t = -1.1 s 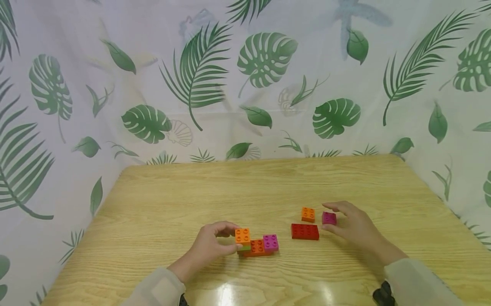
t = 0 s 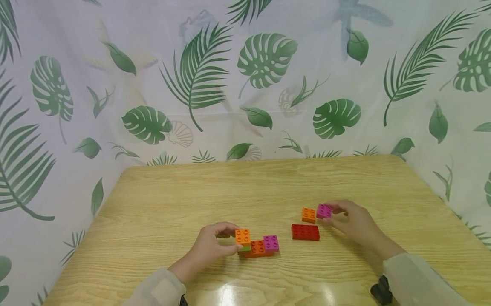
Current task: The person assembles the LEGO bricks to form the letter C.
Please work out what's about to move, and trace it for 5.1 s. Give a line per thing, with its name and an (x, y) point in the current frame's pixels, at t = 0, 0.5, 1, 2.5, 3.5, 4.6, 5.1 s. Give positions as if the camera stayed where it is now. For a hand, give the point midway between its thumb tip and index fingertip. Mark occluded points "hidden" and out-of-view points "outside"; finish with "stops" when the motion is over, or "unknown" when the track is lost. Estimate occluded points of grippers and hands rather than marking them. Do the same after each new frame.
magenta square LEGO brick: (324, 211) (300, 213) (269, 221) (241, 233) stops
right hand: (325, 208) (302, 210) (275, 216) (249, 227) (250, 227) (284, 222) (301, 223)

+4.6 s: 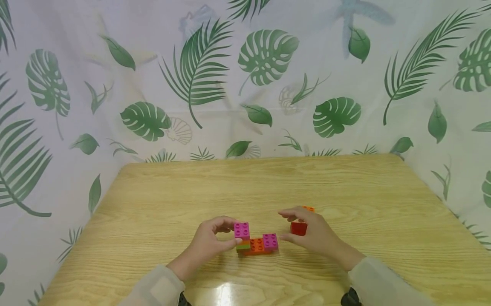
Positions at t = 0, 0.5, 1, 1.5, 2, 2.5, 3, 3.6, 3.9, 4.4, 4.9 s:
long red LEGO brick: (299, 229) (299, 229) (305, 229) (300, 223) (285, 216) (268, 218) (259, 224) stops
right hand: (284, 219) (300, 221) (303, 223) (298, 217) (283, 211) (267, 214) (258, 219) stops

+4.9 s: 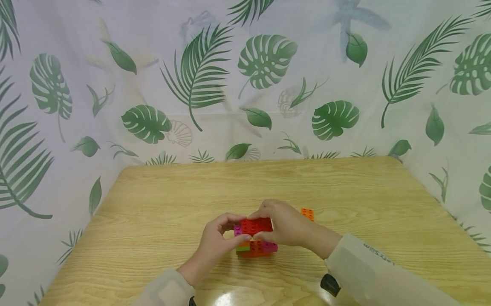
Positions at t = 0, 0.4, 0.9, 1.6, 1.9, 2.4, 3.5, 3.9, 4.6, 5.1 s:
orange square LEGO brick: (308, 214) (308, 214) (308, 214) (308, 214) (308, 214) (307, 215) (284, 227) (277, 232) stops
right hand: (259, 223) (258, 223) (267, 223) (297, 211) (303, 209) (308, 210) (287, 222) (279, 227) (277, 225) (276, 224)

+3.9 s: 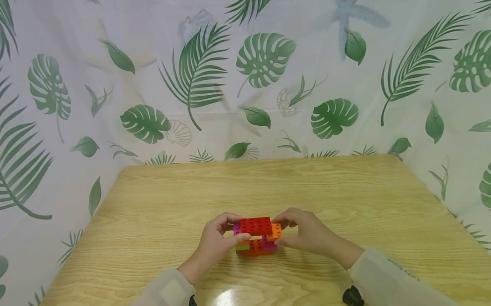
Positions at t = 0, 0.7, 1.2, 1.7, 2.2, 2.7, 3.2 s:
magenta square LEGO brick: (237, 229) (237, 230) (237, 229) (238, 231) (238, 230) (242, 226) (244, 222)
long red LEGO brick: (256, 226) (256, 226) (256, 226) (257, 226) (257, 227) (256, 216) (257, 215)
left hand: (255, 220) (255, 220) (255, 220) (255, 220) (249, 229) stops
right hand: (279, 226) (276, 224) (275, 223) (276, 224) (276, 224) (277, 218) (278, 216)

